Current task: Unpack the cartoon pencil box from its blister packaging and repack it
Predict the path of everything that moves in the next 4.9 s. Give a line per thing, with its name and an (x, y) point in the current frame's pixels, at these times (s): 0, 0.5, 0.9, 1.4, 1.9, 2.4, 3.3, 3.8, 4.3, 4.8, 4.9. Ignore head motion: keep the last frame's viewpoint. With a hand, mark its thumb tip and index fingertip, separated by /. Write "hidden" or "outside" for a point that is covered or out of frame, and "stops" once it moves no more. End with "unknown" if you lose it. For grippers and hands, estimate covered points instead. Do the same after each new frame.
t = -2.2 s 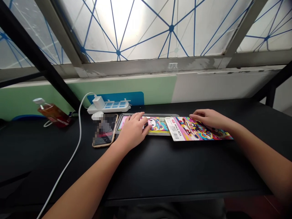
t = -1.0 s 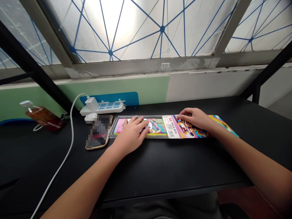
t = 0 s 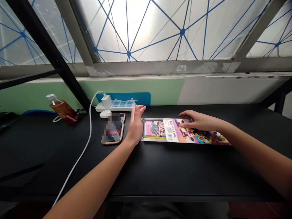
cartoon printed backing card: (196, 131) (171, 129) (173, 130) (173, 131) (172, 131) (169, 138) (171, 116) (171, 120) (167, 127) (183, 127) (185, 127)
clear plastic blister tray: (157, 130) hidden hidden hidden (173, 121) (170, 128) (172, 129) (171, 125) (157, 126) (144, 126) (145, 126)
green cartoon pencil box: (155, 130) hidden hidden hidden (174, 121) (171, 125) (175, 129) (172, 125) hidden hidden hidden
left hand: (136, 107)/(144, 106) (141, 114)/(142, 105) (143, 119)/(137, 105) (146, 111)/(146, 108) (153, 120)/(152, 121) (161, 135)/(157, 127) (166, 140)/(167, 116) (157, 127)/(157, 121) (162, 140)/(160, 121) (165, 141)/(157, 119) (165, 141)/(158, 119)
right hand: (180, 125)/(178, 117) (164, 121)/(165, 116) (187, 120)/(186, 121) (188, 120)/(192, 119) (194, 122)/(205, 122) (191, 136)/(193, 135) (187, 125)/(189, 116) (189, 128)/(188, 122) (178, 143)/(170, 127) (192, 133)/(187, 125) (185, 139)/(179, 122)

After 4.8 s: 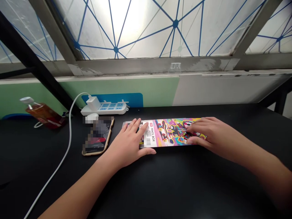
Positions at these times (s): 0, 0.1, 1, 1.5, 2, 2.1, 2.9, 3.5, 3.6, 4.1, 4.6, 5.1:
cartoon printed backing card: (177, 132) (178, 132) (204, 130) (221, 127) (165, 151) (166, 151) (159, 136) stops
clear plastic blister tray: (132, 133) (134, 132) (152, 129) (152, 126) (157, 126) (158, 125) (152, 125) stops
green cartoon pencil box: hidden hidden (151, 129) (150, 125) (155, 126) (156, 125) (152, 124) (153, 125) (154, 125) (168, 154) (165, 160) (169, 159)
left hand: (155, 151)/(147, 124) (155, 150)/(148, 124) (148, 141)/(143, 124) (140, 130)/(136, 120) (143, 132)/(143, 122) (143, 132)/(143, 122) (145, 133)/(142, 121) (139, 129)/(134, 108) (138, 129)/(134, 107) (140, 162)/(152, 150) (137, 177)/(133, 145) (136, 180)/(124, 141)
right hand: (186, 141)/(181, 131) (178, 148)/(172, 127) (183, 137)/(170, 125) (206, 131)/(182, 119) (133, 187)/(130, 152) (135, 177)/(129, 149) (164, 126)/(165, 118) (164, 127)/(168, 117) (166, 126)/(168, 117) (200, 159)/(191, 154) (192, 174)/(183, 150) (194, 130)/(190, 133)

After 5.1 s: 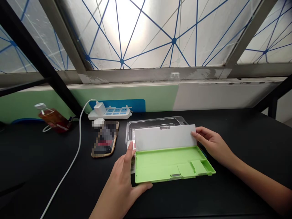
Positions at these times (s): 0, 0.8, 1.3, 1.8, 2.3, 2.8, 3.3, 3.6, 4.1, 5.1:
cartoon printed backing card: (130, 147) (130, 147) (130, 147) (130, 147) (130, 147) (130, 147) (130, 147) (130, 147) (165, 156) (181, 174)
green cartoon pencil box: (171, 159) (167, 157) (163, 158) (161, 157) (165, 167) (166, 159) (166, 127) (158, 125) (156, 128) (153, 127)
left hand: (142, 179)/(131, 143) (142, 167)/(138, 154) (145, 175)/(130, 142) (146, 171)/(130, 141) (138, 167)/(131, 146) (123, 169)/(129, 147) (151, 143)/(137, 118) (143, 133)/(135, 119) (159, 137)/(154, 123) (153, 135)/(149, 123)
right hand: (193, 133)/(190, 136) (192, 149)/(189, 140) (167, 154)/(164, 146) (161, 147)/(162, 143) (204, 201)/(185, 158) (197, 160)/(191, 142) (189, 133)/(186, 118) (176, 129)/(172, 118) (173, 156)/(165, 144) (169, 159)/(174, 154)

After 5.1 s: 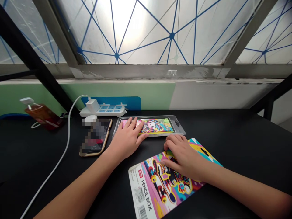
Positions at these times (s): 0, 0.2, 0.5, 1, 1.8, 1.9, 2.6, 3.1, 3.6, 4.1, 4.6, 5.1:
cartoon printed backing card: (172, 176) (173, 176) (199, 141) (204, 138) (215, 135) (212, 138) (202, 142) (190, 142) (171, 138) (164, 137) (158, 143) (158, 148)
clear plastic blister tray: (150, 127) (150, 127) (147, 132) (147, 133) (148, 132) (148, 134) (160, 140) (141, 142) (155, 129) (165, 120) (159, 132) (156, 135)
green cartoon pencil box: (147, 127) (147, 126) (145, 132) (145, 133) (146, 133) (146, 134) (157, 140) (144, 140) (150, 137) (154, 134) (158, 131) (157, 134)
left hand: (147, 134)/(143, 122) (146, 134)/(144, 123) (147, 134)/(144, 129) (147, 135)/(146, 126) (147, 137)/(147, 127) (148, 139)/(147, 128) (145, 128)/(147, 126) (140, 126)/(143, 119) (142, 130)/(141, 121) (145, 135)/(140, 120) (142, 140)/(143, 137) (146, 144)/(144, 126)
right hand: (161, 160)/(167, 154) (163, 159)/(172, 154) (185, 130)/(192, 135) (192, 128)/(198, 131) (187, 124)/(192, 125) (186, 124)/(190, 126) (185, 131)/(186, 131) (170, 134)/(170, 125) (159, 130)/(161, 123) (174, 128)/(183, 124) (177, 140)/(179, 140) (173, 148)/(177, 148)

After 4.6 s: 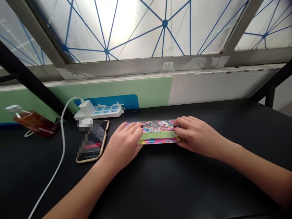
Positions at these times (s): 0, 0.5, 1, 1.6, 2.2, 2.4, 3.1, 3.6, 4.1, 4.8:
cartoon printed backing card: (159, 142) (158, 147) (158, 116) (157, 125) (156, 130) (159, 130) (178, 126) (188, 124) (216, 112) (166, 159)
clear plastic blister tray: (157, 132) (156, 135) (158, 131) (157, 130) (145, 130) (142, 130) (129, 130) (145, 129) (147, 128) (157, 130)
green cartoon pencil box: (157, 130) (156, 134) (159, 131) (157, 131) (145, 130) (141, 130) (128, 129) (143, 129) (144, 128) (153, 131)
left hand: (141, 141)/(141, 138) (146, 144)/(142, 126) (147, 145)/(148, 122) (140, 135)/(141, 129) (148, 144)/(146, 128) (150, 145)/(143, 122) (155, 148)/(148, 126) (149, 143)/(142, 125) (141, 134)/(136, 125) (146, 138)/(145, 127)
right hand: (178, 138)/(180, 138) (175, 147)/(178, 147) (174, 130)/(172, 113) (174, 133)/(172, 127) (166, 145)/(158, 129) (167, 154)/(156, 131) (166, 153)/(157, 131) (168, 145)/(161, 126) (198, 123)/(178, 117) (134, 191)/(128, 160)

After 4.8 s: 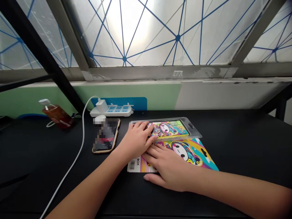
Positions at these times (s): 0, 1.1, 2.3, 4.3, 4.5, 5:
cartoon printed backing card: (172, 156) (168, 146) stops
clear plastic blister tray: (165, 130) (160, 128) (157, 127) stops
green cartoon pencil box: (161, 130) (159, 129) (160, 122) (168, 166) (169, 168) (166, 167)
left hand: (155, 136)/(154, 126) (150, 132)/(152, 125) (142, 125)/(144, 117) (130, 158)/(125, 140) (130, 159)/(126, 142) (135, 167)/(130, 153)
right hand: (144, 179)/(138, 153) (166, 128)/(167, 123) (181, 125)/(177, 117) (202, 168)/(188, 145) (240, 212)/(191, 157) (197, 171)/(193, 150)

